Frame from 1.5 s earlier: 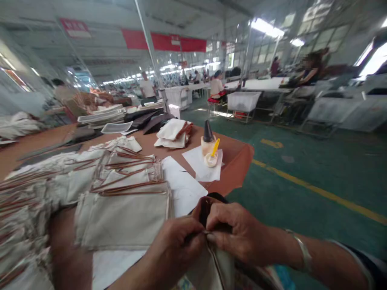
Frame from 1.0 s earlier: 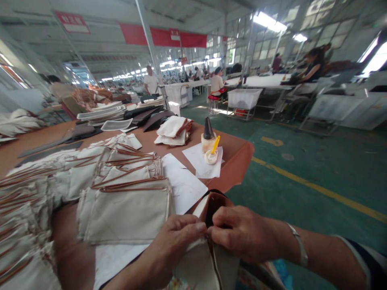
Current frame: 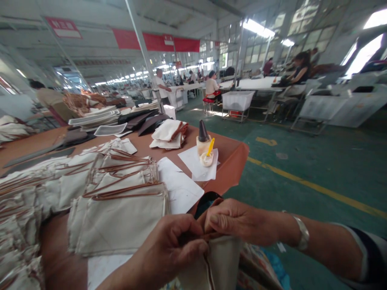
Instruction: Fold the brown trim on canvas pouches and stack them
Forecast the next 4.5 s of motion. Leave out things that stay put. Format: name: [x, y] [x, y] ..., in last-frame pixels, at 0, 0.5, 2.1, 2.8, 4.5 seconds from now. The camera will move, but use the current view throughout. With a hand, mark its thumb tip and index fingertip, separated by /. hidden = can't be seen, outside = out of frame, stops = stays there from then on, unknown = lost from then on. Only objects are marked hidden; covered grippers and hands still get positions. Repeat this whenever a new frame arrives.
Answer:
canvas pouch with brown trim: [213, 259] [210, 256] [188, 211] [162, 130] [162, 130]
canvas pouch with brown trim: [121, 223] [121, 223] [121, 223] [132, 223] [142, 190]
left hand: [206, 247]/[199, 250] [194, 239]/[192, 251] [112, 178]/[118, 177] [151, 191]/[152, 189] [134, 180]/[139, 183]
right hand: [211, 221]/[220, 243] [206, 240]/[218, 248] [182, 164]/[189, 165] [172, 188]/[171, 187] [168, 150]/[157, 140]

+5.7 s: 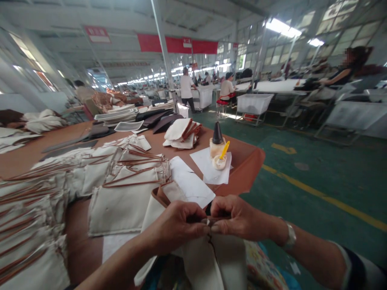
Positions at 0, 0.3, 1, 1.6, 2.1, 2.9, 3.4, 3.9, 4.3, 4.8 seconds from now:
canvas pouch with brown trim: [215, 259] [212, 252] [212, 251] [215, 255] [210, 256] [216, 265] [217, 264] [235, 265] [238, 247] [222, 251]
canvas pouch with brown trim: [160, 213] [160, 213] [160, 213] [160, 213] [160, 213] [160, 213] [160, 213] [160, 213] [160, 213] [175, 229]
left hand: [211, 230]/[207, 228] [208, 220]/[206, 226] [204, 221]/[203, 224] [200, 222]/[201, 230] unknown
right hand: [212, 231]/[217, 223] [211, 215]/[214, 223] [206, 221]/[209, 220] [210, 221]/[212, 223] [214, 226]/[206, 229] [216, 228]/[224, 240] [224, 228]/[233, 236] [223, 244]/[218, 227] [254, 206]/[256, 203] [203, 233]/[207, 232]

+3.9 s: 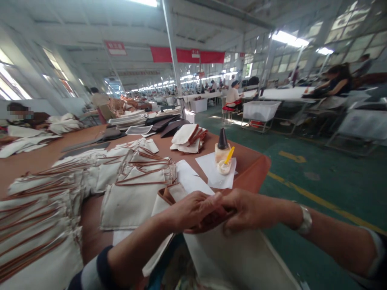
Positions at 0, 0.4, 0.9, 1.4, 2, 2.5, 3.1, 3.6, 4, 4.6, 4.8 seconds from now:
canvas pouch with brown trim: [236, 256] [239, 245] [224, 249] [226, 241] [232, 244] [236, 238] [236, 233] [230, 236] [230, 242] [232, 243] [230, 242]
canvas pouch with brown trim: [166, 208] [166, 208] [181, 225] [149, 201] stops
left hand: [223, 199]/[223, 224] [203, 234]/[197, 232] [193, 212]/[192, 213] [121, 155]/[121, 152] [221, 231]/[218, 217] [243, 226]/[229, 221] [227, 212]/[224, 219] [218, 218]/[227, 222] [240, 217]/[226, 228] [234, 219]/[231, 232] [217, 190]/[226, 210]
right hand: [226, 236]/[222, 222] [256, 208]/[258, 206] [207, 230]/[211, 230] [231, 231]/[237, 225] [232, 218]/[238, 221] [237, 214]/[239, 217] [232, 201]/[234, 208] [238, 213]/[234, 216] [247, 228]/[237, 230] [239, 221]/[246, 231] [244, 223]/[251, 234]

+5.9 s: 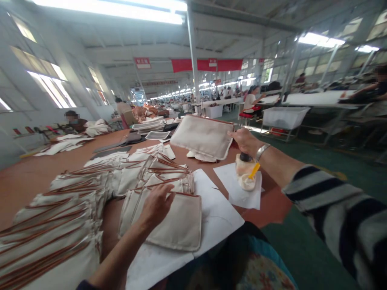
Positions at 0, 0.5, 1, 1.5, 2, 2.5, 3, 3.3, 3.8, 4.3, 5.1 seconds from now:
canvas pouch with brown trim: [169, 220] [170, 221] [217, 284] [219, 274] outside outside outside outside outside outside outside
left hand: [172, 192]/[174, 188] [187, 201]/[188, 204] [202, 250]/[195, 252] [208, 241]/[215, 232] [258, 273]/[249, 263] [254, 265]/[252, 269] [241, 253]/[243, 260] [242, 254]/[243, 265] [268, 271]/[258, 271] [265, 279]/[259, 287] [275, 281]/outside
right hand: [222, 133]/[221, 136] [226, 197]/[223, 195] [222, 228]/[199, 208] [261, 275]/[253, 263] [261, 270]/[262, 269] [257, 271]/[256, 255] [260, 264]/[257, 264] [259, 266]/[255, 264] [266, 266]/[262, 268] [280, 282]/[275, 286] [299, 253]/[268, 248]

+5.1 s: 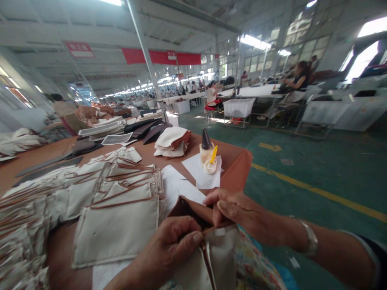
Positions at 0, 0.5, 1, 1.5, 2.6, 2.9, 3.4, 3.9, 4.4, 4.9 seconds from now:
canvas pouch with brown trim: [209, 256] [216, 245] [215, 250] [213, 252] [238, 245] [195, 267] [199, 246] [203, 241] [207, 234] [206, 242]
left hand: [204, 232]/[196, 249] [205, 233]/[192, 252] [206, 237]/[194, 254] [209, 236]/[190, 250] [188, 266]/[186, 269] [201, 238]/[191, 247] [194, 231]/[193, 220] [208, 220]/[202, 220] [205, 213]/[204, 220] [202, 226]/[201, 231]
right hand: [217, 206]/[204, 211] [214, 227]/[231, 234] [210, 227]/[219, 241] [207, 222]/[222, 239] [227, 202]/[234, 199] [196, 262]/[198, 231] [212, 228]/[219, 223] [209, 218]/[210, 214] [203, 207]/[208, 213] [207, 221]/[208, 223]

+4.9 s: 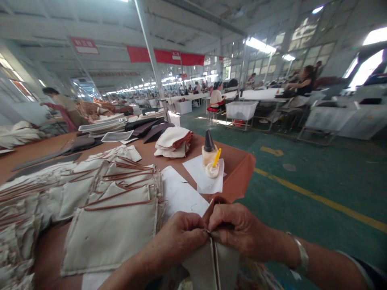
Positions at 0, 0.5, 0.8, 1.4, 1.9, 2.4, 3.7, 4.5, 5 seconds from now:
canvas pouch with brown trim: [212, 261] [217, 270] [219, 276] [222, 276] [217, 283] [213, 289] [155, 145] [169, 141] [169, 141]
canvas pouch with brown trim: [110, 235] [110, 235] [110, 235] [110, 235] [110, 235] [110, 235] [110, 235] [116, 241] [109, 242]
left hand: [206, 240]/[205, 245] [219, 244]/[211, 252] [218, 251]/[211, 259] [222, 281]/[211, 243] [207, 258]/[209, 264] [203, 255]/[202, 268] [76, 203]/[74, 195] [130, 213]/[128, 218] [109, 210]/[105, 218]
right hand: [213, 237]/[213, 238] [231, 226]/[225, 236] [222, 247]/[236, 256] [222, 248]/[226, 256] [216, 255]/[224, 266] [218, 267]/[222, 269] [176, 123]/[171, 131] [177, 207]/[172, 206] [146, 229]/[146, 220]

